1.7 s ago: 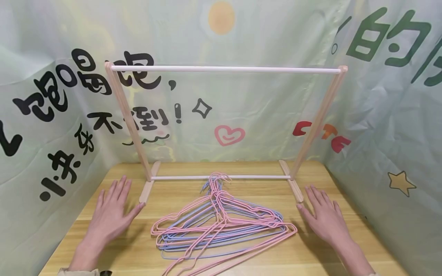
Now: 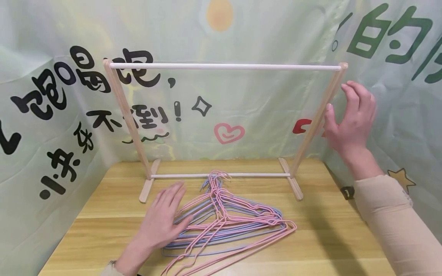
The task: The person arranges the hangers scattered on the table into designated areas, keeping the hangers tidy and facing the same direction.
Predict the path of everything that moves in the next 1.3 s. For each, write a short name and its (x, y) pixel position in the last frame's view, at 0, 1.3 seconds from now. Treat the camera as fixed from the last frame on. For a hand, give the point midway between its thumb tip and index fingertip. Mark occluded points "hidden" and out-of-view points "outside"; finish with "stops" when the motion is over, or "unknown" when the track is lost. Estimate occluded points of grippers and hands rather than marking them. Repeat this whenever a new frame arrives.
left hand: (192, 204) (220, 233)
right hand: (343, 94) (323, 66)

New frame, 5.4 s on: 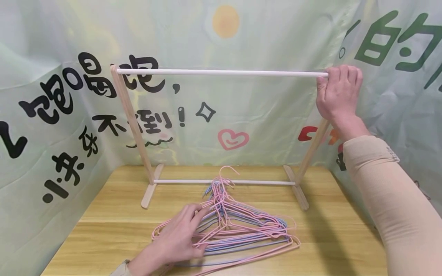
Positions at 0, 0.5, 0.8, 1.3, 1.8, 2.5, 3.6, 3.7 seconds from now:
pink wire hanger: (227, 217) (220, 208) (211, 197) (193, 177) (166, 152) (143, 119) (130, 110) (130, 111)
left hand: (211, 228) (203, 220) (194, 210) (173, 191) (149, 167) (123, 134) (112, 120) (112, 122)

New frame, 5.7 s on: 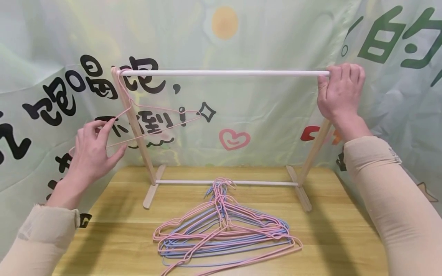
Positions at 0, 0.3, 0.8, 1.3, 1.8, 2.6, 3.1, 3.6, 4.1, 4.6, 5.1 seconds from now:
pink wire hanger: (229, 245) (229, 245) (229, 245) (229, 245) (229, 245) (229, 245) (228, 247) (228, 245) (229, 239) (229, 231) (229, 220)
left hand: (121, 133) (127, 138) (160, 162) (193, 192) (221, 231) (222, 257) (218, 254) (217, 249) (216, 242) (213, 238) (209, 230)

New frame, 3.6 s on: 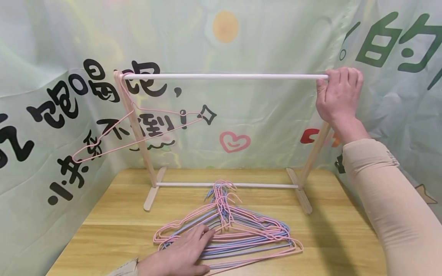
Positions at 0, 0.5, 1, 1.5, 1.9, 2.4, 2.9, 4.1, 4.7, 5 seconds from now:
pink wire hanger: (229, 246) (229, 240) (230, 233) (230, 222) (223, 207) (210, 188) (194, 170) (160, 123) (142, 116) (141, 117)
left hand: (217, 251) (217, 244) (213, 240) (210, 232) (201, 219) (188, 202) (173, 186) (140, 138) (125, 128) (124, 130)

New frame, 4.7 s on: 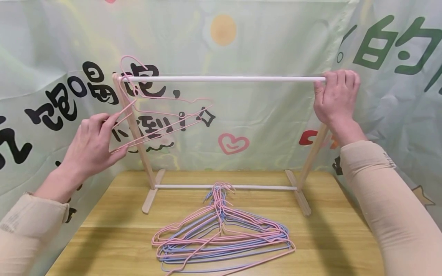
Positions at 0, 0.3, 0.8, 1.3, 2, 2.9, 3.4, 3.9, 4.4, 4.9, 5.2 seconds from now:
pink wire hanger: (141, 117) (140, 119) (139, 125) stops
left hand: (124, 130) (122, 131) (121, 137) (122, 138) (122, 142) (148, 169) (177, 193) (203, 225) (215, 248) (217, 260) (217, 261)

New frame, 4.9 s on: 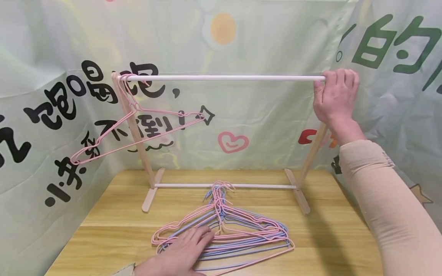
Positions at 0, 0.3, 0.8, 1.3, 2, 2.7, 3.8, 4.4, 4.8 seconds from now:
pink wire hanger: (223, 249) (223, 249) (223, 249) (223, 246) (221, 233) (211, 206) (182, 158) (167, 139) (155, 130)
left hand: (216, 257) (216, 258) (216, 255) (214, 254) (210, 246) (194, 217) (168, 170) (152, 151) (144, 139)

